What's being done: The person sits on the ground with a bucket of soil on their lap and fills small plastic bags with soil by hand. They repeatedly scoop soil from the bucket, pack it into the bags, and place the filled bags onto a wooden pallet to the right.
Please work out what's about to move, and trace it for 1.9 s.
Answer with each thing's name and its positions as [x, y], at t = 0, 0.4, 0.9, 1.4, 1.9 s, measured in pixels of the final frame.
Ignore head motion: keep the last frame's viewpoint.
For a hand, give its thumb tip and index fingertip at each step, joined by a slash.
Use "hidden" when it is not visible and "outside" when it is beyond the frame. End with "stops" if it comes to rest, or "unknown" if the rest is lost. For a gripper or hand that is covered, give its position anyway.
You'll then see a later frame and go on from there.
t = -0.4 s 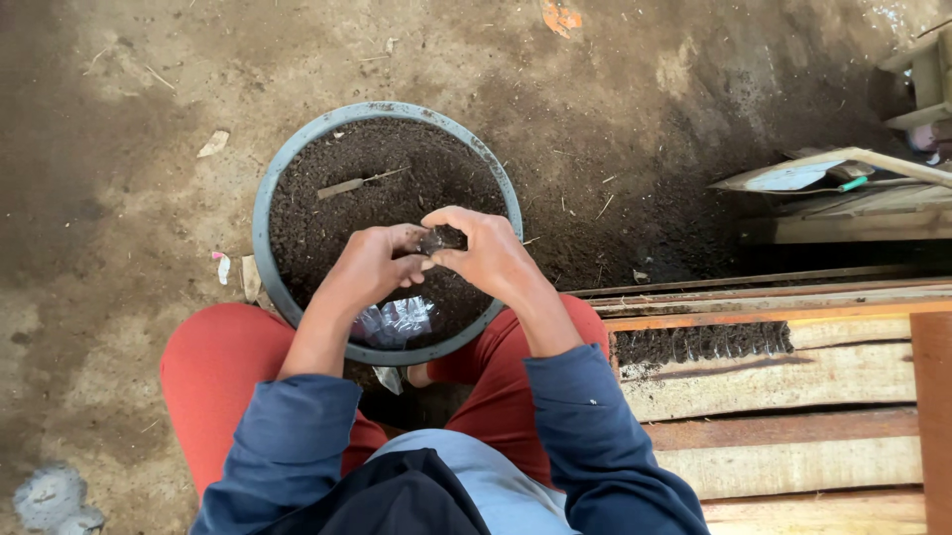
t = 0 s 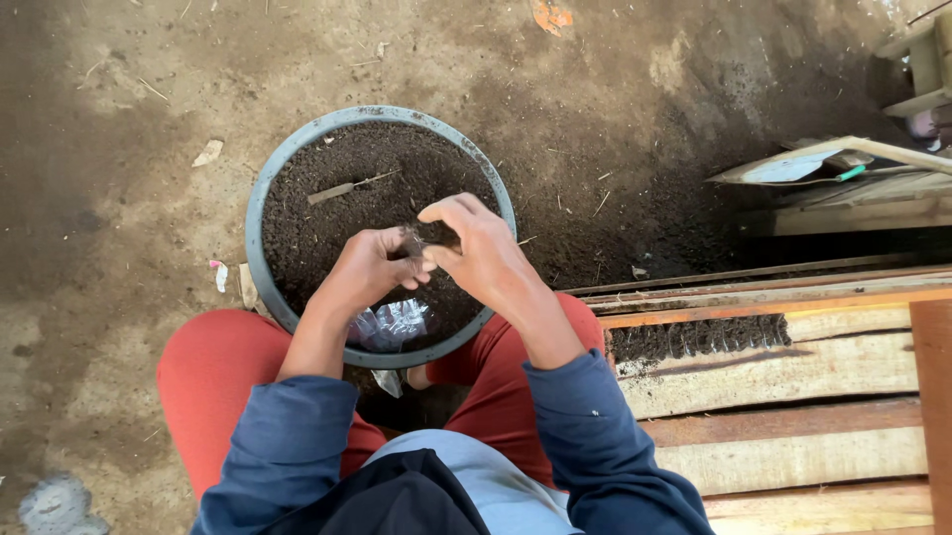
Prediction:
small soil-filled plastic bag: [418, 242] [406, 242] [409, 240] [423, 244] [719, 275]
left hand: [436, 266]/[433, 258] [422, 241]/[427, 232] [435, 263]/[422, 236] [461, 268]/[451, 252] [580, 268]/[596, 246]
right hand: [429, 251]/[423, 219] [412, 237]/[415, 232] [431, 215]/[429, 205] [418, 266]/[411, 212] [711, 287]/[727, 255]

